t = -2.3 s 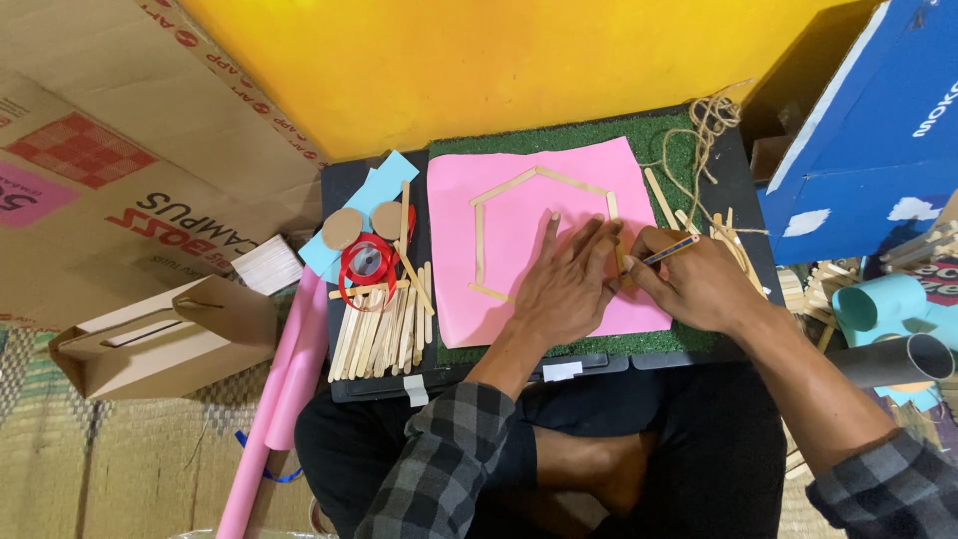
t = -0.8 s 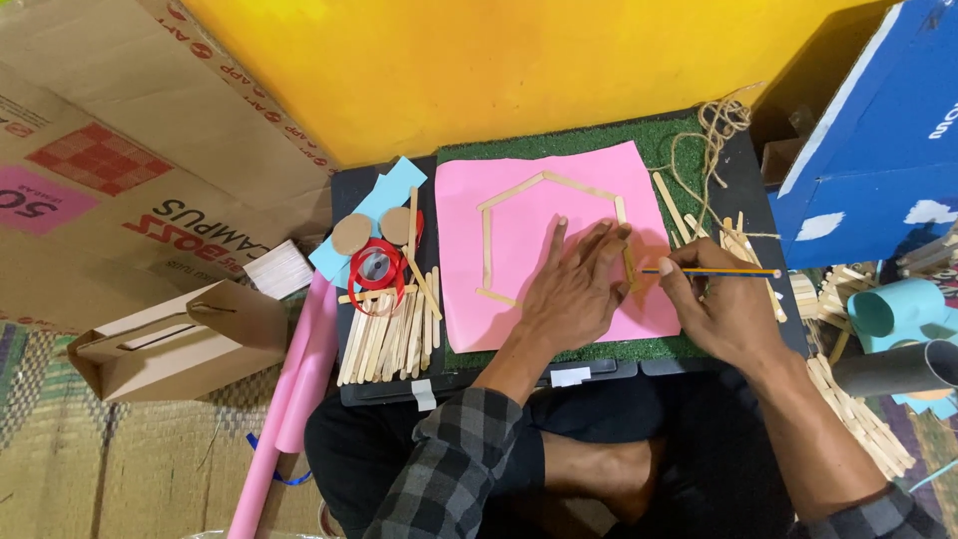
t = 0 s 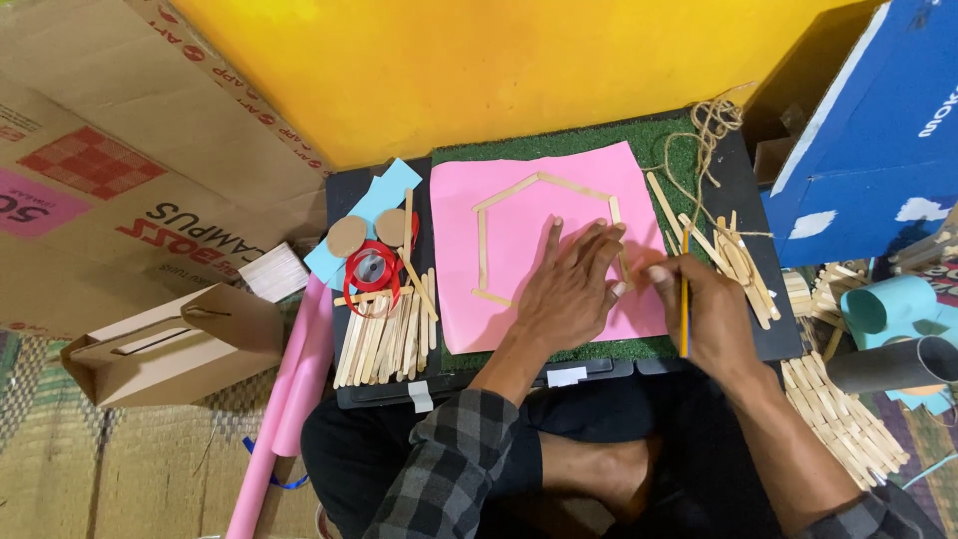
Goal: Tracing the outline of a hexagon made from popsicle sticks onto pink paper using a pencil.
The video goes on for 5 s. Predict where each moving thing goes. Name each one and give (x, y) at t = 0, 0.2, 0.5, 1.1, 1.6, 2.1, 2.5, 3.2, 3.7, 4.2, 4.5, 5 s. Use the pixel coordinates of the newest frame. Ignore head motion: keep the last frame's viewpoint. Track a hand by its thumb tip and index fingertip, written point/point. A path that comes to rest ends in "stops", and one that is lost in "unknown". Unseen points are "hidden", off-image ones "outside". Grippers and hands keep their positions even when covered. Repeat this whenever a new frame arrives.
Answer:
yellow and blue pencil: (684, 292) (675, 292) (670, 285) (694, 292) (686, 283) (682, 276) (677, 275) (677, 285) (695, 290) (683, 269) (694, 286) (677, 265)
right hand: (655, 270)/(652, 282) (646, 299)/(658, 290) (646, 298)/(664, 287) (679, 255)/(640, 266) (643, 301)/(676, 292) (645, 297)/(669, 282) (634, 296)/(664, 286) (637, 291)/(662, 304) (668, 263)/(676, 296) (655, 283)/(644, 279) (655, 262)/(644, 265) (648, 264)/(647, 277)

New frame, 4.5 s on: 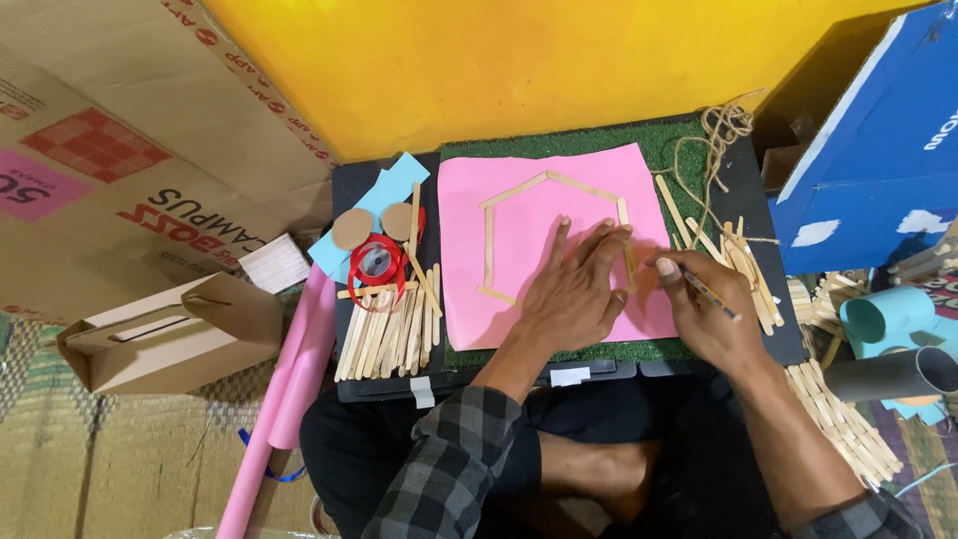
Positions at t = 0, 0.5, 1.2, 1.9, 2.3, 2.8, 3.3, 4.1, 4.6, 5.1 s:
yellow and blue pencil: (702, 287) (685, 266) (679, 295) (672, 278) (682, 280) (674, 287) (676, 297) (681, 304) (663, 307) (694, 296)
right hand: (664, 262)/(652, 265) (656, 264)/(654, 278) (644, 298)/(658, 287) (650, 284)/(659, 274) (644, 280)/(662, 278) (638, 286)/(654, 286) (652, 287)/(660, 291) (643, 285)/(667, 291) (644, 292)/(649, 294) (674, 266)/(656, 273)

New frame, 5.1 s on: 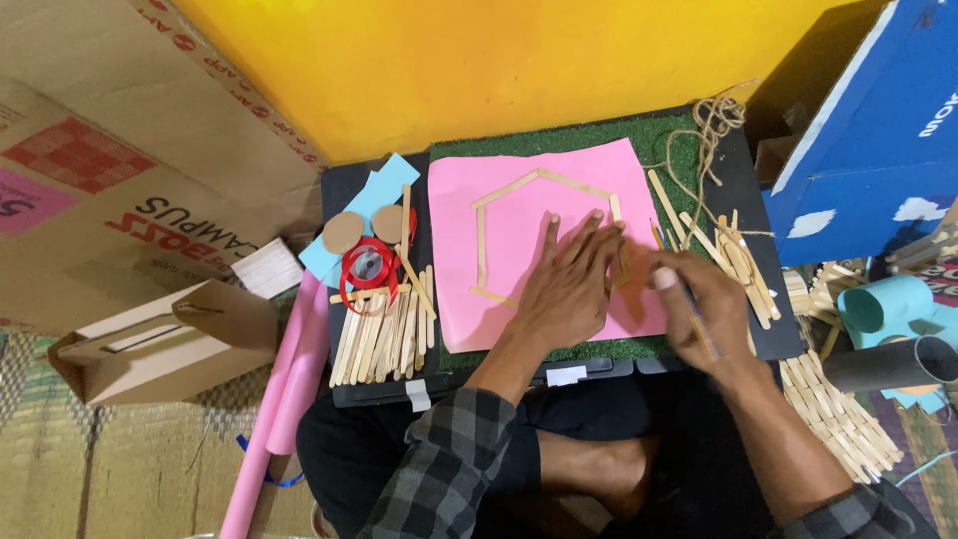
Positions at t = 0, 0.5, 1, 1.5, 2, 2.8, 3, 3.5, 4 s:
yellow and blue pencil: (686, 293) (675, 247) (648, 251) (645, 247) (673, 242) (683, 260) (678, 261) (671, 261) (665, 262)
left hand: (602, 280)/(617, 241) (599, 284)/(612, 232) (602, 282)/(613, 232) (594, 293)/(613, 237) (591, 295)/(622, 242) (590, 296)/(623, 266) (592, 295)/(623, 267) (584, 293)/(618, 264) (571, 284)/(614, 256)
right hand: (666, 263)/(647, 271) (655, 264)/(648, 267) (630, 265)/(631, 256) (621, 264)/(623, 263) (639, 260)/(637, 269) (639, 269)/(634, 284) (638, 269)/(632, 281) (632, 272)/(629, 280) (629, 273)/(629, 279)

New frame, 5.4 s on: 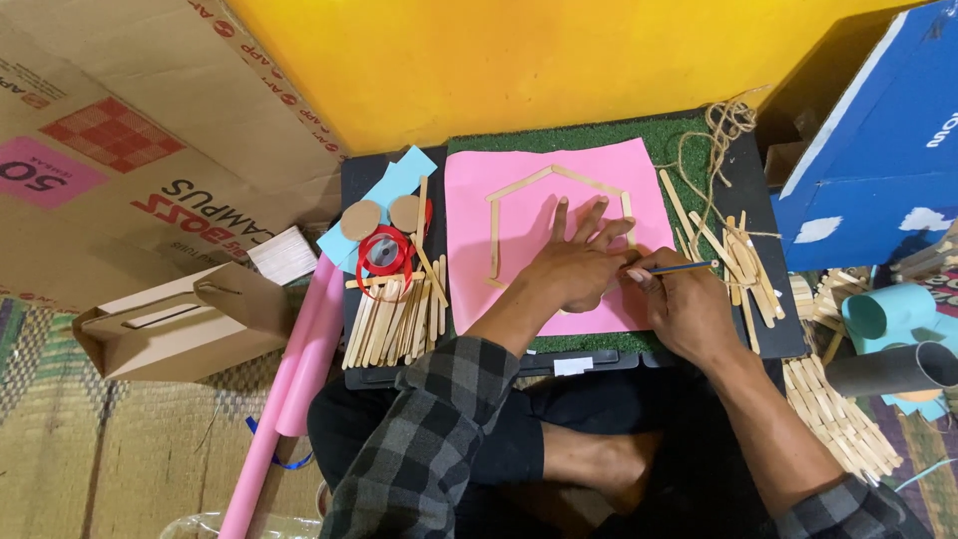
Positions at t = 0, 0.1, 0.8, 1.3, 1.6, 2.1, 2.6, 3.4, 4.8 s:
yellow and blue pencil: (668, 269) (662, 273) (638, 299) (634, 310) (632, 315) (732, 327) (647, 342) (627, 344) (621, 345)
left hand: (592, 280)/(628, 253) (598, 280)/(631, 254) (624, 304)/(637, 260) (603, 285)/(635, 272) (596, 283)/(637, 272) (604, 281)/(637, 265) (588, 285)/(633, 267) (571, 297)/(628, 267) (591, 363)/(569, 309)
right hand: (634, 271)/(634, 277) (629, 272)/(632, 276) (601, 297)/(604, 300) (593, 312)/(592, 315) (589, 314)/(590, 313) (685, 294)/(660, 298) (619, 313)/(619, 309) (602, 326)/(600, 310) (605, 322)/(596, 315)

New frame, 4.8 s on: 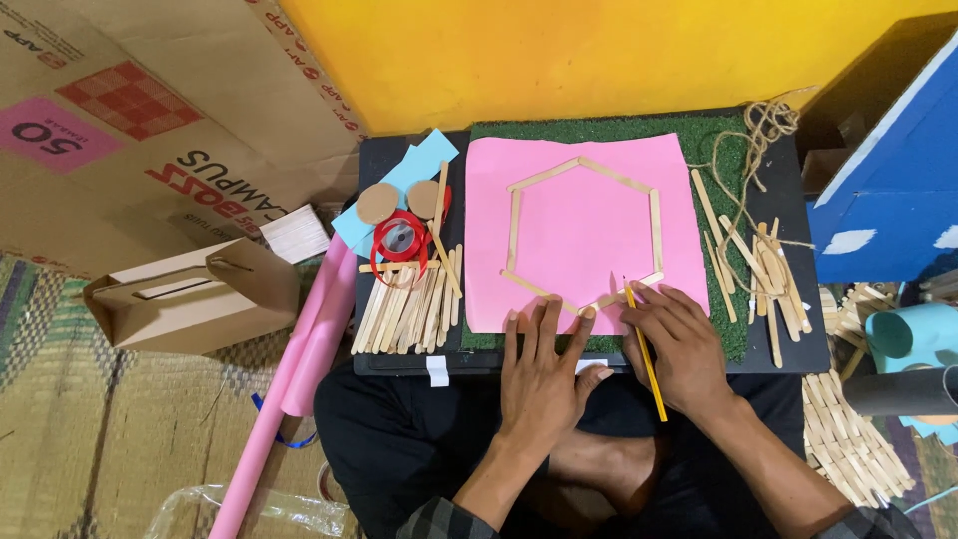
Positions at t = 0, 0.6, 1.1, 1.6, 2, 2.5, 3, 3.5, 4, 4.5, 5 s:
yellow and blue pencil: (644, 349) (647, 344) (638, 344) (623, 344) (620, 342) (622, 344) (619, 342) (618, 343) (625, 347) (629, 346) (589, 257)
left hand: (612, 365)/(593, 308) (620, 371)/(596, 308) (610, 367)/(593, 318) (520, 303)/(493, 252) (513, 293)/(498, 253) (511, 288)/(495, 248) (511, 287)/(498, 252) (584, 340)/(591, 300) (592, 348)/(594, 300) (597, 358)/(596, 307) (598, 358)/(596, 307)
right hand: (628, 324)/(620, 316) (621, 324)/(621, 310) (621, 319)/(628, 305) (594, 310)/(622, 314) (591, 311)/(618, 312) (590, 312)/(619, 311) (591, 312)/(618, 311) (602, 312)/(617, 308) (621, 315)/(619, 308) (614, 325)/(623, 312) (548, 262)/(553, 257)

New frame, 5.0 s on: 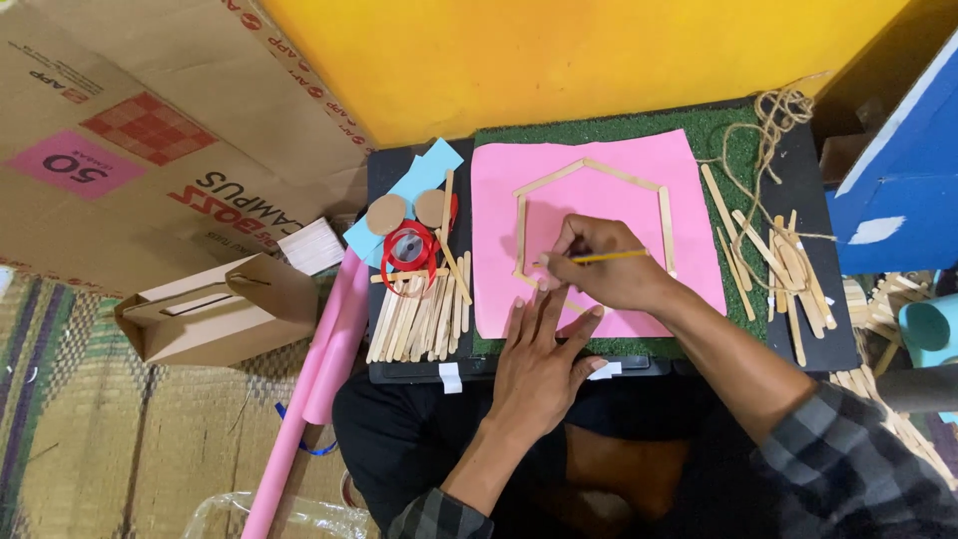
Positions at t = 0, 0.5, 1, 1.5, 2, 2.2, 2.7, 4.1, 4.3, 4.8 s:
yellow and blue pencil: (594, 258) (571, 250) (563, 253) (551, 259) (552, 259) (563, 261) (610, 272) (669, 243) (594, 267) (547, 274)
right hand: (553, 265)/(558, 259) (539, 268)/(552, 267) (532, 270)/(549, 267) (532, 274)/(543, 273) (534, 272)/(547, 269) (537, 275)/(550, 273) (581, 290)/(592, 291) (619, 231)/(605, 250) (560, 257)/(549, 248) (535, 259)/(525, 260)

